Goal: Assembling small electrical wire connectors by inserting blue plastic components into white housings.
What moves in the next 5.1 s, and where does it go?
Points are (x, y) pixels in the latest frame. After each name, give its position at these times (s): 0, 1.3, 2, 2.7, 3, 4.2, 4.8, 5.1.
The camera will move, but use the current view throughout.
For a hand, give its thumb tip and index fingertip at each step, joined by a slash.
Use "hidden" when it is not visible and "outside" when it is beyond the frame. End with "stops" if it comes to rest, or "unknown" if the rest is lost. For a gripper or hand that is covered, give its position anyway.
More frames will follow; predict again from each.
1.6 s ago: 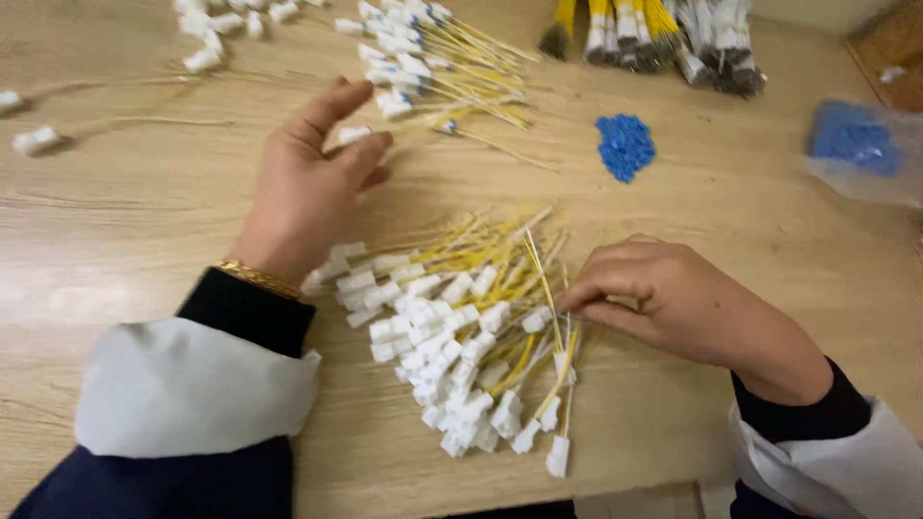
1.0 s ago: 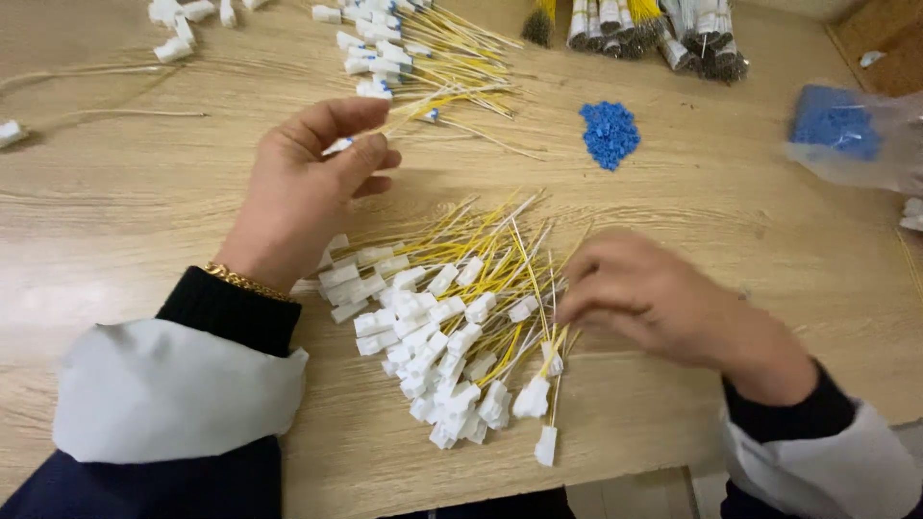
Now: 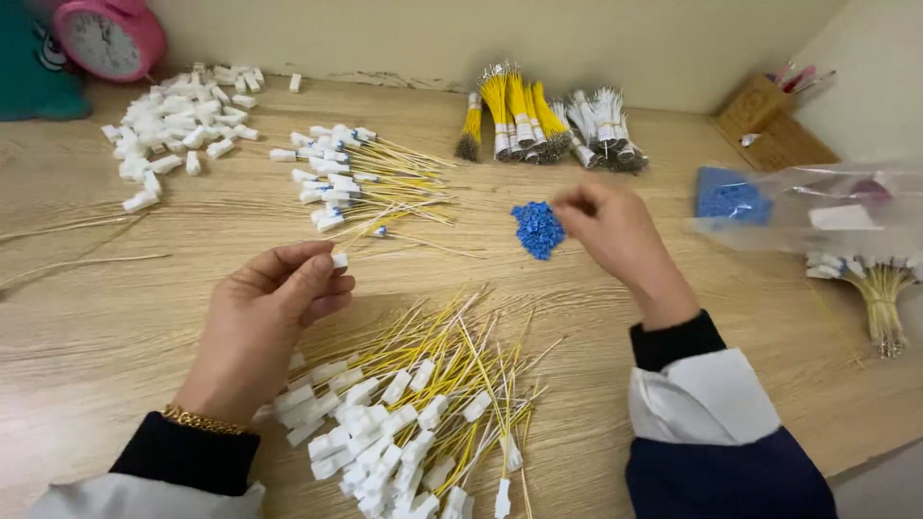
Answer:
white connector with wires: (337, 261) (344, 266) (348, 274) (358, 273) (363, 277) (370, 284) stops
small blue plastic insert: hidden (468, 243) (410, 263) (388, 269) (376, 273) (384, 279) stops
left hand: (327, 261)/(330, 247) (336, 266)/(340, 252) (342, 271)/(349, 259) (351, 270)/(358, 260) (357, 273)/(364, 265) (366, 281)/(366, 273) (368, 286)/(367, 284) (372, 285)/(370, 283)
right hand: (555, 215)/(553, 205) (477, 241)/(465, 232) (424, 260)/(410, 255) (381, 281)/(376, 271) (373, 286)/(370, 260) (386, 288)/(377, 270) (387, 294)/(383, 284) (383, 289)/(375, 285)

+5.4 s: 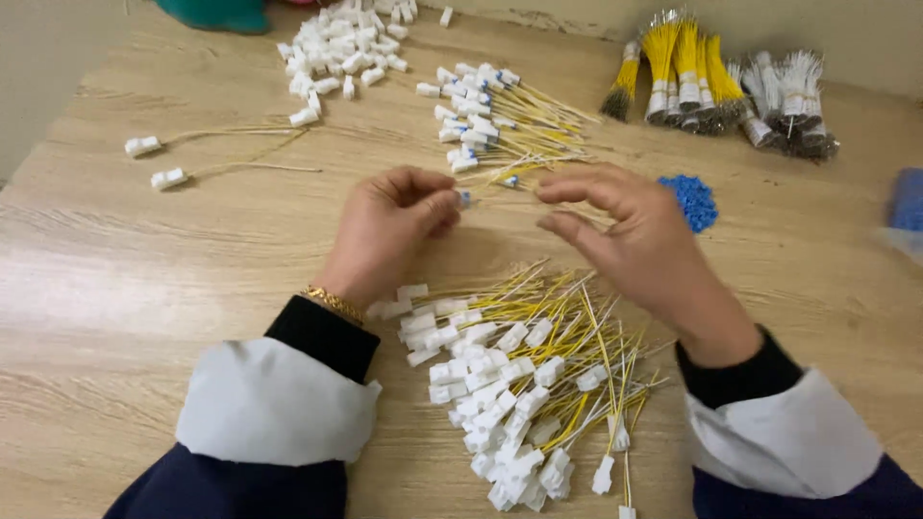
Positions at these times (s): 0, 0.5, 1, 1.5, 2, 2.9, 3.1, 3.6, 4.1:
white connector with wires: (459, 199) (451, 208) (443, 200) (435, 192) hidden hidden hidden hidden hidden
white connector with wires: (603, 473) (603, 473) (599, 382) (510, 239) (477, 204) (481, 209) (481, 208) (485, 210) (489, 210)
left hand: (461, 199)/(455, 187) (455, 202)/(463, 182) (482, 214)/(488, 203) (514, 256)/(518, 223) (462, 205)/(463, 194) (468, 207)/(468, 197) (470, 206)/(469, 197) (478, 209)/(475, 198) (481, 210)/(482, 200)
right hand: (544, 219)/(536, 197) (616, 411)/(603, 414) (617, 350)/(601, 349) (557, 259)/(546, 255) (701, 234)/(705, 224) (678, 236)/(677, 222) (667, 244)/(669, 234) (684, 228)/(684, 222) (521, 229)/(511, 206)

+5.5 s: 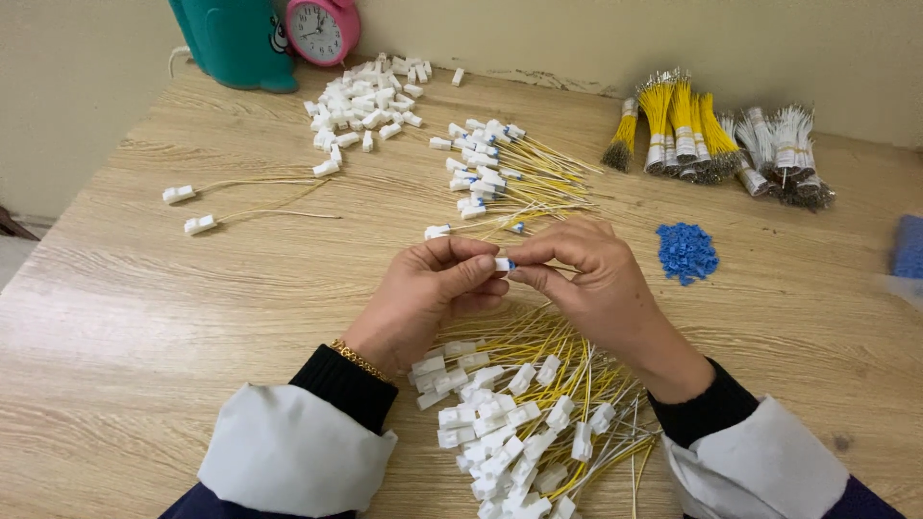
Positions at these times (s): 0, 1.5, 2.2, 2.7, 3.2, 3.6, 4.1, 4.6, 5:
white connector with wires: (500, 265) (510, 267) (445, 238) (448, 242) (448, 242) (448, 242) (448, 242) hidden hidden
white connector with wires: hidden hidden (555, 404) (559, 407) (559, 400) (523, 303) (494, 271) (494, 262) (499, 263)
small blue plastic insert: (512, 265) (516, 269) (454, 238) hidden hidden hidden hidden hidden hidden
left hand: (492, 259)/(494, 254) (501, 266)/(500, 260) (476, 247)/(479, 223) (527, 281)/(535, 271) (529, 294)/(536, 287) (512, 298)/(523, 286) (480, 254)/(496, 260) (487, 268)/(497, 247) (497, 265)/(502, 248)
right hand: (511, 267)/(508, 260) (513, 271)/(513, 263) (576, 424)/(567, 412) (567, 387)/(566, 380) (563, 392)/(567, 389) (550, 309)/(540, 301) (693, 283)/(687, 276) (675, 291)/(681, 285) (702, 272)/(705, 270)

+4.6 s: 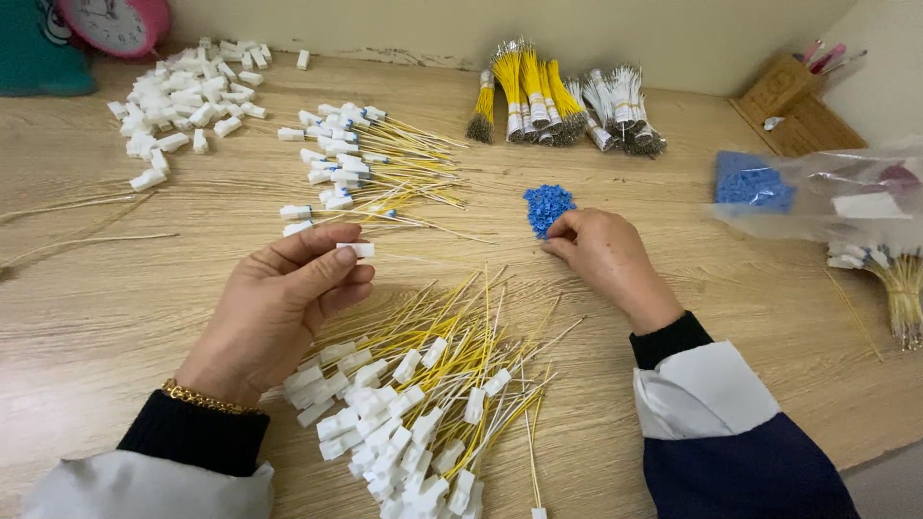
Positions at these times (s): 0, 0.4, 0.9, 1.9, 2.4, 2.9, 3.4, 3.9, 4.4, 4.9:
white connector with wires: (356, 251) (363, 250) (370, 211) (390, 213) (390, 226) (393, 230) (387, 224) (394, 228) stops
small blue plastic insert: hidden hidden hidden (398, 210) (398, 210) (405, 221) (402, 222) (404, 228) stops
left hand: (347, 258)/(356, 234) (359, 253)/(363, 235) (364, 211)/(363, 196) (391, 221)/(392, 211) (392, 237)/(395, 226) (381, 230)/(390, 214) (368, 221)/(375, 212) (376, 225)/(380, 222) (384, 229)/(385, 225) (385, 231)/(386, 224)
right hand: (546, 247)/(551, 240) (565, 225)/(569, 223) (479, 202)/(467, 195) (399, 217)/(394, 199) (399, 229)/(386, 214) (402, 228)/(397, 213) (406, 226)/(394, 217) (416, 226)/(400, 222) (407, 236)/(401, 232) (411, 232)/(399, 228)

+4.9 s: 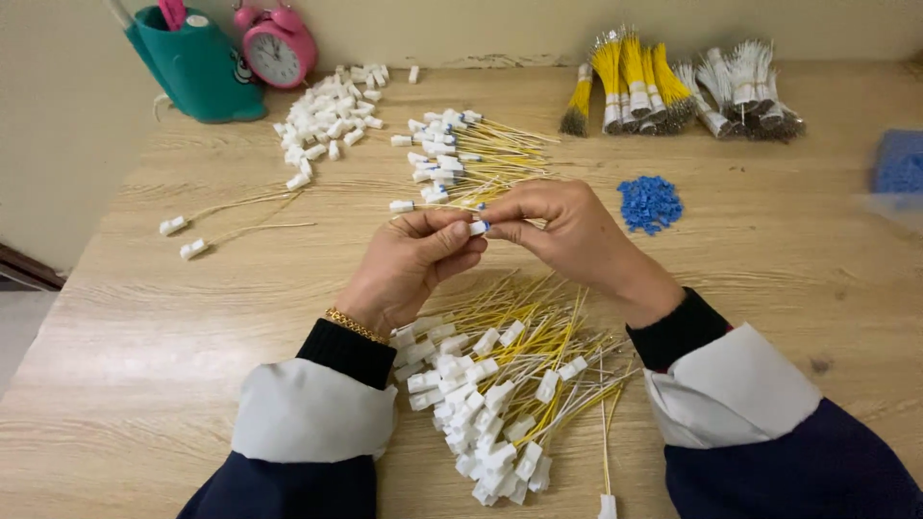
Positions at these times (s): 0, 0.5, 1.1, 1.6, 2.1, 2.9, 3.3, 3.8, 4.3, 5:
white connector with wires: (477, 228) (478, 227) (434, 195) hidden hidden hidden hidden hidden hidden hidden
white connector with wires: (548, 385) (548, 385) (548, 385) (541, 386) (496, 246) (469, 224) (481, 221) (495, 228) (488, 228) (481, 231)
small blue plastic insert: hidden hidden hidden hidden hidden hidden (627, 190) (505, 223) (495, 225) (479, 227)
left hand: (467, 226)/(469, 220) (472, 222)/(471, 216) (446, 210)/(433, 182) (451, 213)/(449, 190) (494, 236)/(497, 221) (459, 216)/(464, 215) (474, 224)/(473, 214) (488, 230)/(491, 218) (493, 233)/(487, 231) (481, 228)/(478, 229)
right hand: (486, 227)/(475, 223) (482, 224)/(469, 223) (554, 369)/(548, 369) (541, 386)/(551, 379) (502, 248)/(497, 243) (637, 233)/(634, 227) (635, 195)/(628, 189) (517, 217)/(497, 212) (500, 227)/(488, 213) (480, 236)/(471, 219)

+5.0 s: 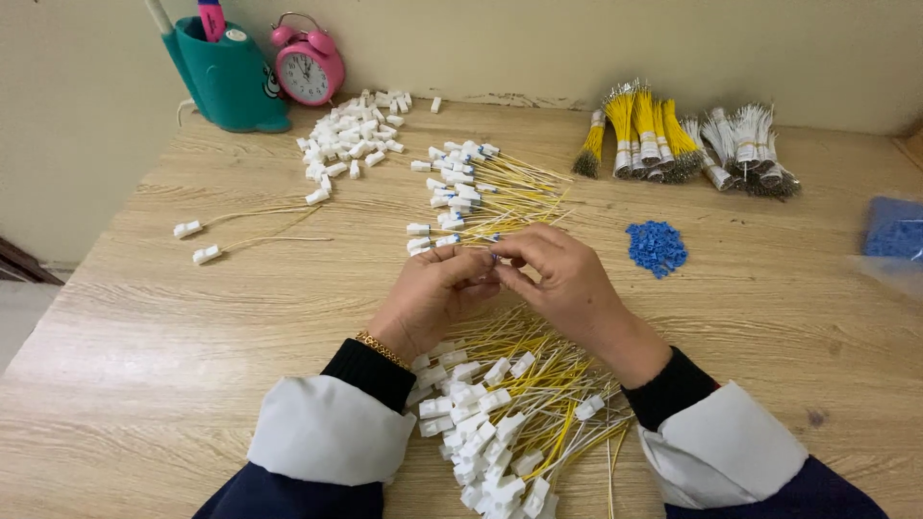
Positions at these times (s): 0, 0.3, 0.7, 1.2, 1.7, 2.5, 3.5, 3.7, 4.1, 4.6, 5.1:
white connector with wires: (588, 408) (588, 408) (588, 408) (588, 408) (588, 408) (588, 408) (593, 405) (580, 300) (503, 265) (482, 251) (486, 254)
left hand: (494, 259)/(490, 259) (493, 260)/(493, 253) (488, 256)/(492, 246) (489, 259)/(493, 253) (491, 261)/(495, 252) (498, 266)/(499, 258) (487, 258)/(486, 236) (514, 274)/(520, 256) (500, 270)/(501, 261) (479, 258)/(479, 237) (482, 260)/(483, 242)
right hand: (495, 266)/(488, 249) (501, 253)/(494, 242) (507, 256)/(504, 243) (509, 259)/(509, 251) (508, 259)/(505, 252) (507, 266)/(508, 264) (603, 410)/(601, 398) (589, 305)/(584, 292) (529, 266)/(523, 243) (669, 288)/(672, 279) (659, 282)/(667, 279)

